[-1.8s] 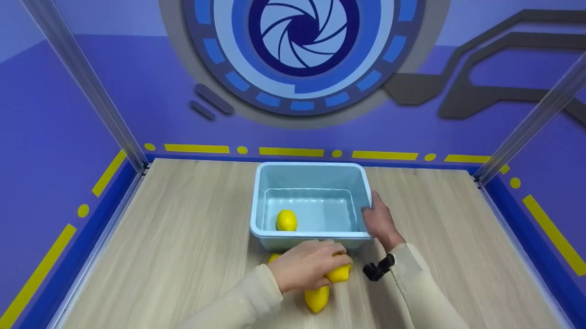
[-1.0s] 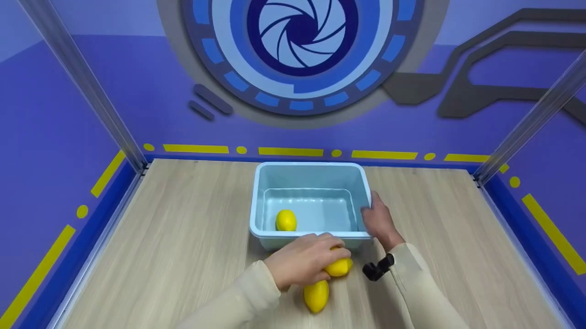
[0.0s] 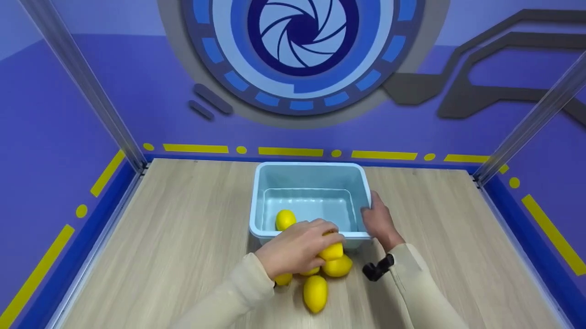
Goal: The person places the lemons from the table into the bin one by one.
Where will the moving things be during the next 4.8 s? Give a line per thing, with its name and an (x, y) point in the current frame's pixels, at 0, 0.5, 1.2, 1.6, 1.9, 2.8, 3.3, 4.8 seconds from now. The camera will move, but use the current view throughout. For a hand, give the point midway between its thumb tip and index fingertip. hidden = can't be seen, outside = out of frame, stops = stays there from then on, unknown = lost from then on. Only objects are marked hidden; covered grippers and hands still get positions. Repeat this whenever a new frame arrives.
yellow lemon: (330, 249) (326, 243) (318, 232) (315, 229) (315, 226) (314, 221) stops
left hand: (339, 254) (335, 248) (328, 238) (325, 235) (326, 232) (324, 227) stops

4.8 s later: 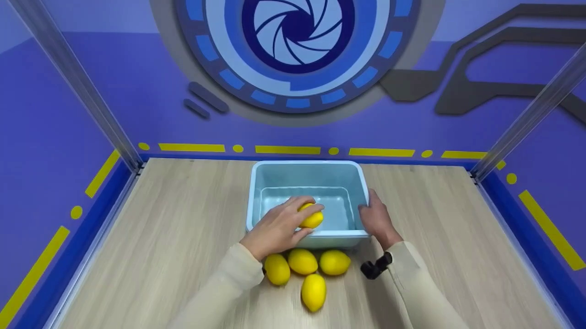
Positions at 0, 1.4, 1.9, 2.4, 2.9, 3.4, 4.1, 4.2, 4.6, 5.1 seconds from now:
left hand: (323, 222) (326, 225) (326, 225) (328, 225) (329, 223) (330, 223) (332, 223) (332, 223) (336, 227) (338, 235)

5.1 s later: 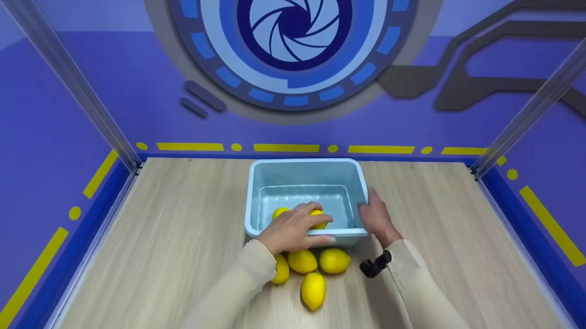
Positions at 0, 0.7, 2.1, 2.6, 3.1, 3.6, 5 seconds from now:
yellow lemon: (318, 219) (317, 222) (316, 223) (316, 223) (333, 225) stops

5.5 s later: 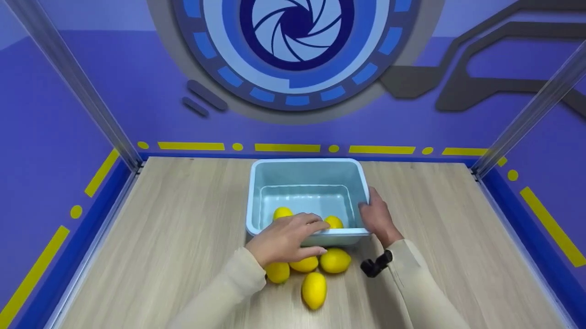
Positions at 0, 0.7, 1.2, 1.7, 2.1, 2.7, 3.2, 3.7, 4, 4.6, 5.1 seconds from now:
left hand: (331, 242) (332, 246) (334, 251) (336, 256) (337, 260) (337, 268) (336, 278) (334, 290) (332, 294) stops

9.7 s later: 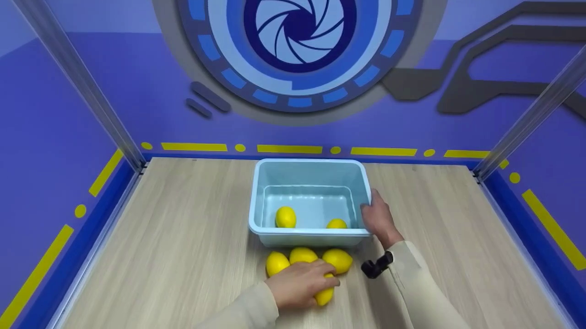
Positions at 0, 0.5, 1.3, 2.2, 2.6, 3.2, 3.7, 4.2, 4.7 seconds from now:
yellow lemon: (323, 291) (324, 289) (326, 286) (326, 278) (326, 276) (326, 274) (326, 271) (326, 268) (325, 265)
left hand: (333, 295) (334, 294) (335, 292) (335, 282) (335, 279) (335, 278) (334, 275) (334, 273) (334, 270)

